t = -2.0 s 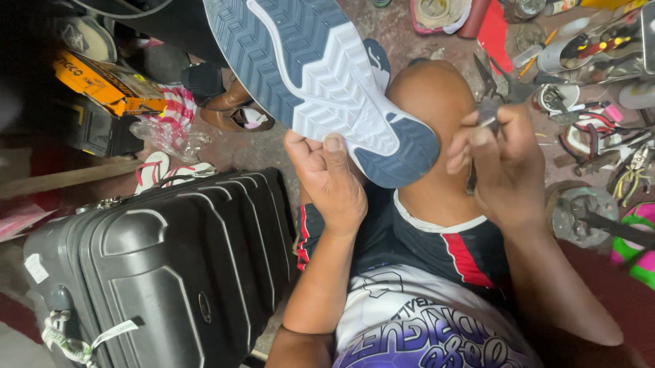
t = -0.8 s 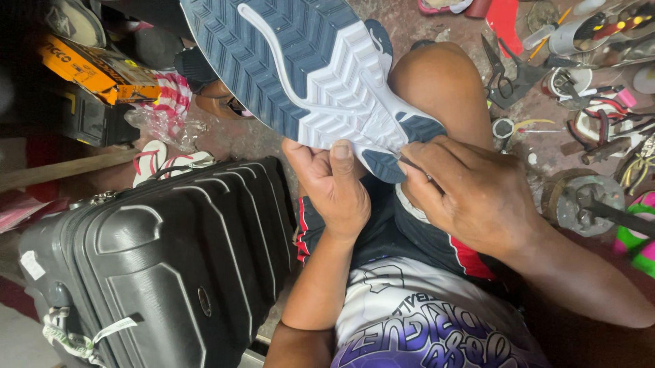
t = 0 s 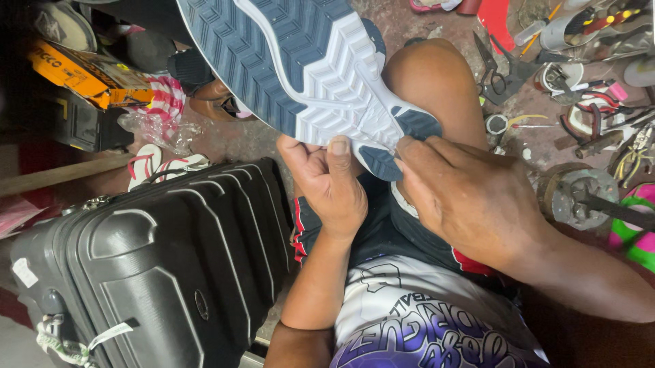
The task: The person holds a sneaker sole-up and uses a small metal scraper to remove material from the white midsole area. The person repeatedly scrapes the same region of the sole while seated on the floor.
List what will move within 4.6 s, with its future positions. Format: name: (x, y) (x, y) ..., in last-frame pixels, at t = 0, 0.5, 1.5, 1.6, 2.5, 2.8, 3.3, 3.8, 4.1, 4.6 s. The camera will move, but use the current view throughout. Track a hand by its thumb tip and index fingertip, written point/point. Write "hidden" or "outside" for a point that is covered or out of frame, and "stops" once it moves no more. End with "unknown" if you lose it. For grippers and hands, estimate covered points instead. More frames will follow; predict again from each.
sneaker with blue and white sole: (305, 65) (308, 66) (306, 61) (301, 61) (333, 71) (352, 75) (367, 81) (373, 84) (378, 84) (383, 85)
small metal blade scraper: (404, 159) (404, 155) (398, 147) (394, 148) (415, 138) (414, 135) (417, 136) (420, 143) (423, 144) (429, 142)
left hand: (337, 142)/(309, 117) (340, 140)/(313, 118) (338, 138)/(313, 120) (337, 139)/(306, 115) (331, 137)/(313, 108) (340, 131)/(325, 102) (349, 131)/(335, 98) (353, 126)/(341, 94) (356, 126)/(345, 92) (359, 125)/(347, 90)
right hand: (403, 171)/(406, 156) (406, 182)/(419, 170) (420, 185)/(413, 145) (412, 187)/(418, 158) (420, 158)/(433, 132) (414, 151)/(436, 128) (411, 151)/(432, 127) (415, 159)/(433, 138) (419, 157)/(435, 134) (419, 154)/(432, 133)

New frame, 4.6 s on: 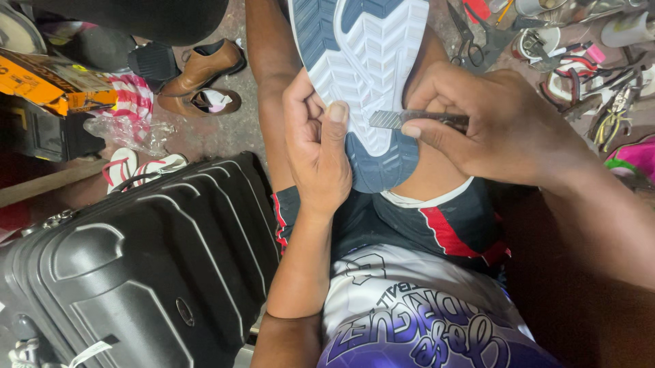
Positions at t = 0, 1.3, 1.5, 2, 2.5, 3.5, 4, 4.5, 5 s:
sneaker with blue and white sole: (361, 61) (333, 61) (333, 60) (334, 60) (326, 60) (317, 59) (321, 63) (329, 63) (333, 65)
small metal blade scraper: (413, 120) (397, 144) (397, 145) (397, 150) (402, 148) hidden hidden hidden hidden
left hand: (339, 107)/(324, 71) (328, 113)/(307, 87) (328, 113)/(305, 87) (334, 119)/(306, 94) (329, 119)/(301, 91) (323, 119)/(295, 90) (329, 123)/(299, 94) (331, 122)/(304, 89) (330, 121)/(307, 86)
right hand: (404, 133)/(416, 110) (397, 159)/(401, 125) (397, 162)/(402, 126) (403, 169)/(399, 134) (407, 165)/(406, 127) (393, 170)/(387, 130) (402, 188)/(387, 132) (418, 191)/(391, 132) (422, 191)/(393, 130)

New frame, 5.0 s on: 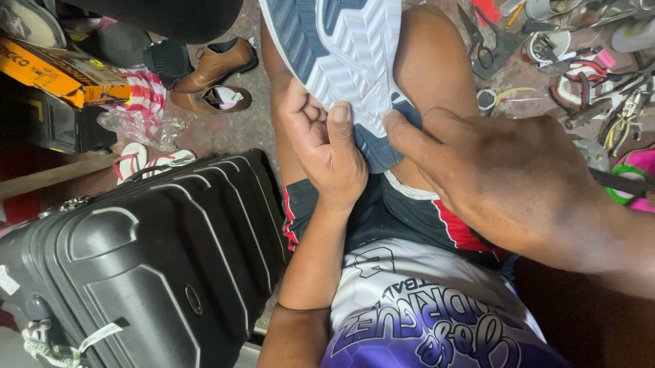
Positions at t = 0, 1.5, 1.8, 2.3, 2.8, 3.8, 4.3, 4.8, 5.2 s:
sneaker with blue and white sole: (344, 51) (364, 59) (356, 57) (347, 56) (343, 56) (339, 52) (336, 52) (339, 54) (348, 53)
small metal blade scraper: hidden (417, 116) (425, 133) (409, 141) (405, 143) (391, 133) (395, 133) hidden hidden
right hand: (430, 179)/(402, 117) (415, 125)/(424, 103) (435, 149)/(439, 123) (410, 155)/(420, 122) (405, 155)/(416, 130) (392, 148)/(401, 124) (406, 165)/(407, 137) (410, 179)/(417, 158) (418, 179)/(422, 156)

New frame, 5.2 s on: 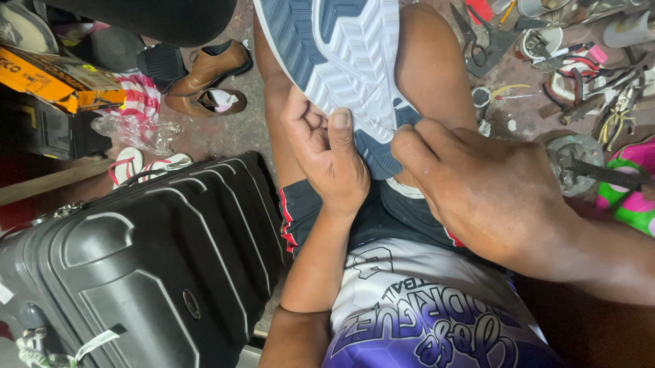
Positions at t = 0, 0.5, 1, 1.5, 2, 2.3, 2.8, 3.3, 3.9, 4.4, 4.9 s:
sneaker with blue and white sole: (341, 55) (341, 58) (355, 62) (356, 63) (368, 66) (375, 67) (370, 67) (371, 68) (407, 46) (388, 54) (368, 69)
small metal blade scraper: hidden hidden (418, 126) (414, 122) (421, 126) (422, 128) (420, 126) (489, 87) (459, 93) (447, 102) (444, 103)
left hand: (340, 113)/(314, 81) (335, 111)/(316, 78) (337, 109)/(325, 77) (338, 109)/(325, 78) (343, 110)/(331, 74) (345, 109)/(337, 73) (349, 106)/(334, 71) (344, 103)/(339, 72) (370, 118)/(350, 99) (358, 116)/(344, 111) (344, 127)/(335, 125)
right hand: (413, 181)/(416, 158) (428, 181)/(412, 133) (418, 137)/(429, 113) (415, 131)/(425, 115) (422, 138)/(430, 117) (422, 137)/(427, 118) (419, 133)/(425, 108) (448, 111)/(451, 71) (409, 106)/(431, 97) (390, 117)/(414, 105) (386, 124)/(415, 122)

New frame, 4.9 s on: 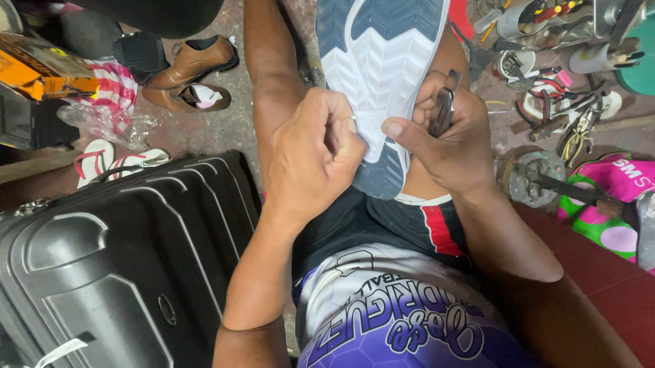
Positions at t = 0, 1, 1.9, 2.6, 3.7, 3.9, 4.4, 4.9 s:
sneaker with blue and white sole: (377, 70) (386, 70) (347, 69) (370, 72) (360, 118) (359, 120) (362, 123) (368, 119)
small metal blade scraper: (443, 108) (457, 90) (451, 121) (433, 113) (393, 155) (389, 157) (394, 157) (400, 153)
left hand: (350, 124)/(342, 121) (297, 86)/(328, 74) (307, 68)/(323, 56) (335, 64)/(348, 51) (327, 86)/(349, 67) (327, 87)/(348, 69) (333, 88)/(355, 66) (340, 86)/(359, 64)
right hand: (387, 125)/(415, 124) (421, 113)/(425, 107) (458, 104)/(445, 123) (423, 120)/(440, 116) (419, 155)/(400, 142) (422, 159)/(397, 146) (419, 157)/(400, 145) (424, 153)/(404, 140)

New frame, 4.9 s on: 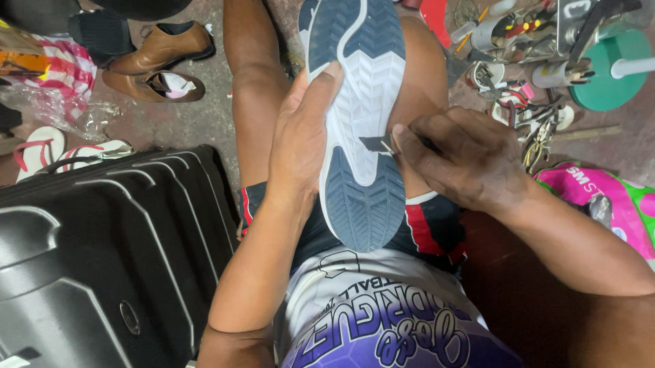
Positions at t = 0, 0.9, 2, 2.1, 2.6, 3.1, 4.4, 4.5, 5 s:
small metal blade scraper: (390, 145) (400, 143) (394, 138) (390, 138) (392, 138) (399, 132) (402, 129) (395, 130) (406, 127)
left hand: (330, 73)/(350, 51) (330, 71)/(350, 49) (330, 68)/(352, 51) (330, 68)/(352, 49) (332, 69)/(353, 50) (332, 70)/(353, 51) (338, 71)/(358, 59) stops
right hand: (413, 145)/(395, 131) (419, 141)/(412, 129) (412, 135)/(398, 124) (420, 140)/(405, 127) (413, 137)/(402, 124) (418, 125)/(408, 118) (423, 126)/(411, 114) (407, 127)/(403, 119) (424, 120)/(416, 110)

